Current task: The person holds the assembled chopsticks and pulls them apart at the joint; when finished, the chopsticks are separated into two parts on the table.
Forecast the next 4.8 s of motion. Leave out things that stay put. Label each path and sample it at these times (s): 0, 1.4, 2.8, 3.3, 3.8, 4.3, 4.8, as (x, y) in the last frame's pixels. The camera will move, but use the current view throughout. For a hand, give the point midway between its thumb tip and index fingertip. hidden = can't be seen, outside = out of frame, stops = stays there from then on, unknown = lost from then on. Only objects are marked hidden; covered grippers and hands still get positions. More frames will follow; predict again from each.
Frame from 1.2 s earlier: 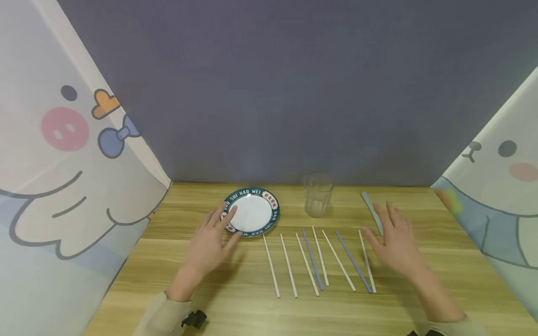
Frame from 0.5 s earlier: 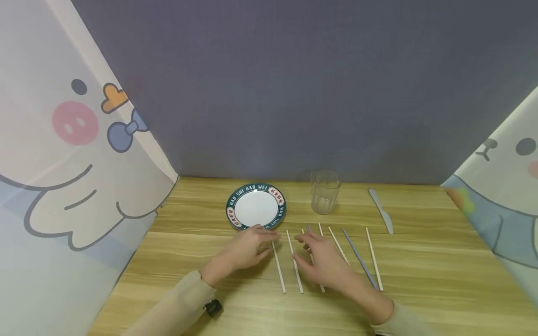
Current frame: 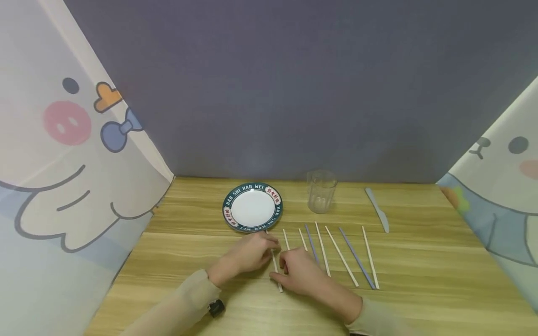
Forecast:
white chopstick tip half: (271, 247) (278, 246) (289, 244) (288, 243) (291, 240) (292, 244) (291, 247)
white chopstick handle half: (277, 277) (308, 246) (319, 245) (318, 244) (322, 240) (321, 244) (321, 248)
left hand: (273, 257) (291, 253) (299, 253) (298, 252) (302, 248) (302, 251) (302, 254)
right hand: (276, 280) (300, 256) (310, 255) (311, 255) (313, 251) (315, 254) (316, 258)

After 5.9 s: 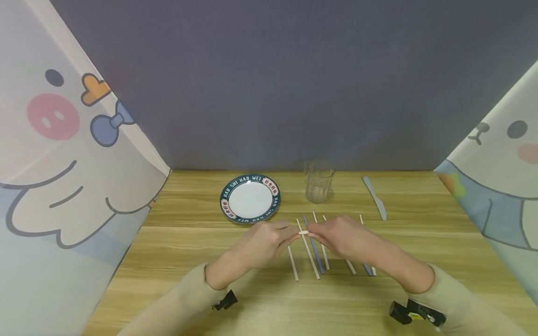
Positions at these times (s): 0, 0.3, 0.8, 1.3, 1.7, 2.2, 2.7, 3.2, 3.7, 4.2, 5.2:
white chopstick tip half: (289, 233) (289, 233) (288, 234) (248, 216) (250, 229) (248, 237) (242, 237) (244, 241) hidden hidden hidden
white chopstick handle half: (319, 232) (317, 233) (317, 234) (355, 203) (382, 209) (391, 231) (398, 240) (396, 239) (404, 242) stops
left hand: (299, 241) (299, 242) (299, 242) (262, 224) (257, 231) (252, 242) (245, 242) (247, 245) (267, 237) (283, 241) (281, 247)
right hand: (313, 244) (313, 244) (314, 245) (349, 217) (380, 213) (392, 237) (400, 246) (395, 241) (353, 229) (310, 247) (296, 270)

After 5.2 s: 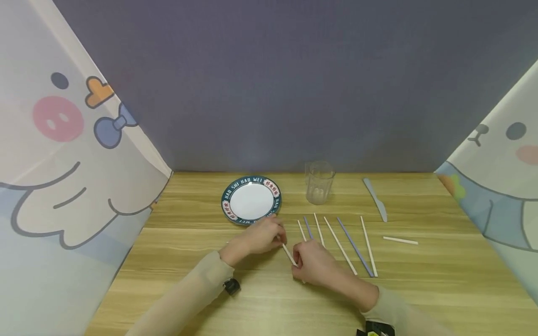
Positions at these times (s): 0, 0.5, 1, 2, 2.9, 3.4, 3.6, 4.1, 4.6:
white chopstick tip half: (282, 244) (290, 230) (289, 229) (293, 225) (297, 228) (296, 229) (295, 228) (248, 216) (247, 233)
white chopstick handle half: (297, 266) (319, 234) (318, 228) (322, 226) (327, 227) (326, 228) (326, 227) (381, 201) (400, 217)
left hand: (283, 248) (292, 236) (302, 233) (303, 230) (308, 234) (307, 234) (307, 233) (259, 219) (252, 238)
right hand: (297, 271) (316, 243) (311, 240) (318, 236) (321, 236) (322, 238) (321, 238) (375, 212) (400, 219)

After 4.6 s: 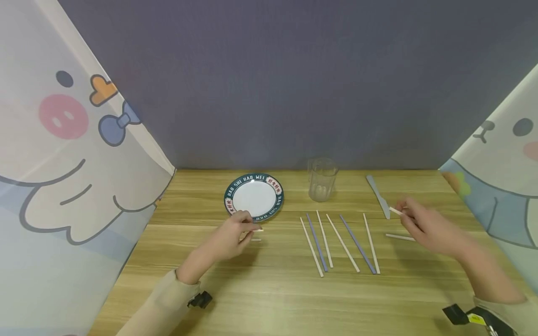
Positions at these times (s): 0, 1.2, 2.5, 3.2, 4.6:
white chopstick tip half: (250, 231) (248, 246) hidden (238, 243) (238, 243)
white chopstick handle half: (403, 215) (404, 241) stops
left hand: (254, 235) (249, 253) (291, 234) (304, 239) (303, 242)
right hand: (403, 217) (407, 249) (344, 235) (316, 252) (316, 259)

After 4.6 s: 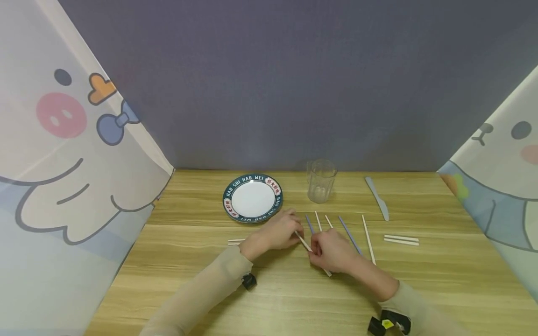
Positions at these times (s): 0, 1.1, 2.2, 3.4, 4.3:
white chopstick tip half: (299, 236) (296, 227) (299, 226) (299, 227) (288, 218)
white chopstick handle half: (320, 263) (325, 228) (328, 227) (328, 227) (341, 210)
left hand: (302, 243) (307, 233) (310, 234) (311, 233) (293, 224)
right hand: (315, 260) (318, 238) (323, 237) (325, 236) (343, 221)

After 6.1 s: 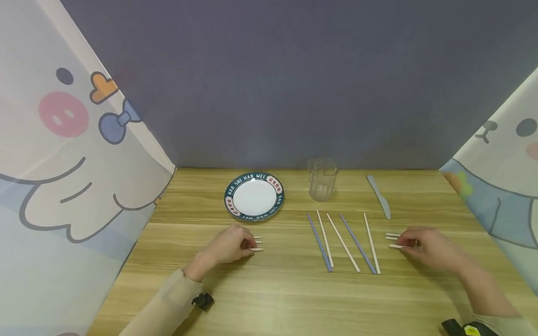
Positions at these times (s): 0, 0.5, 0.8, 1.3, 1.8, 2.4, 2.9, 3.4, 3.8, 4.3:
blue chopstick tip half: (314, 229) (314, 229) (314, 229) (314, 229) (314, 229) (315, 231) (312, 237) (296, 224) (274, 224) (248, 234)
blue chopstick handle half: (324, 258) (324, 258) (324, 258) (324, 258) (324, 258) (325, 257) (329, 259) (335, 233) (356, 220) (388, 230)
left hand: (252, 256) (248, 250) (249, 246) (272, 238) (304, 232) (317, 238) (314, 241) (305, 231) (281, 231) (251, 241)
right hand: (406, 253) (404, 252) (402, 250) (375, 245) (336, 240) (323, 248) (325, 255) (337, 240) (357, 226) (387, 234)

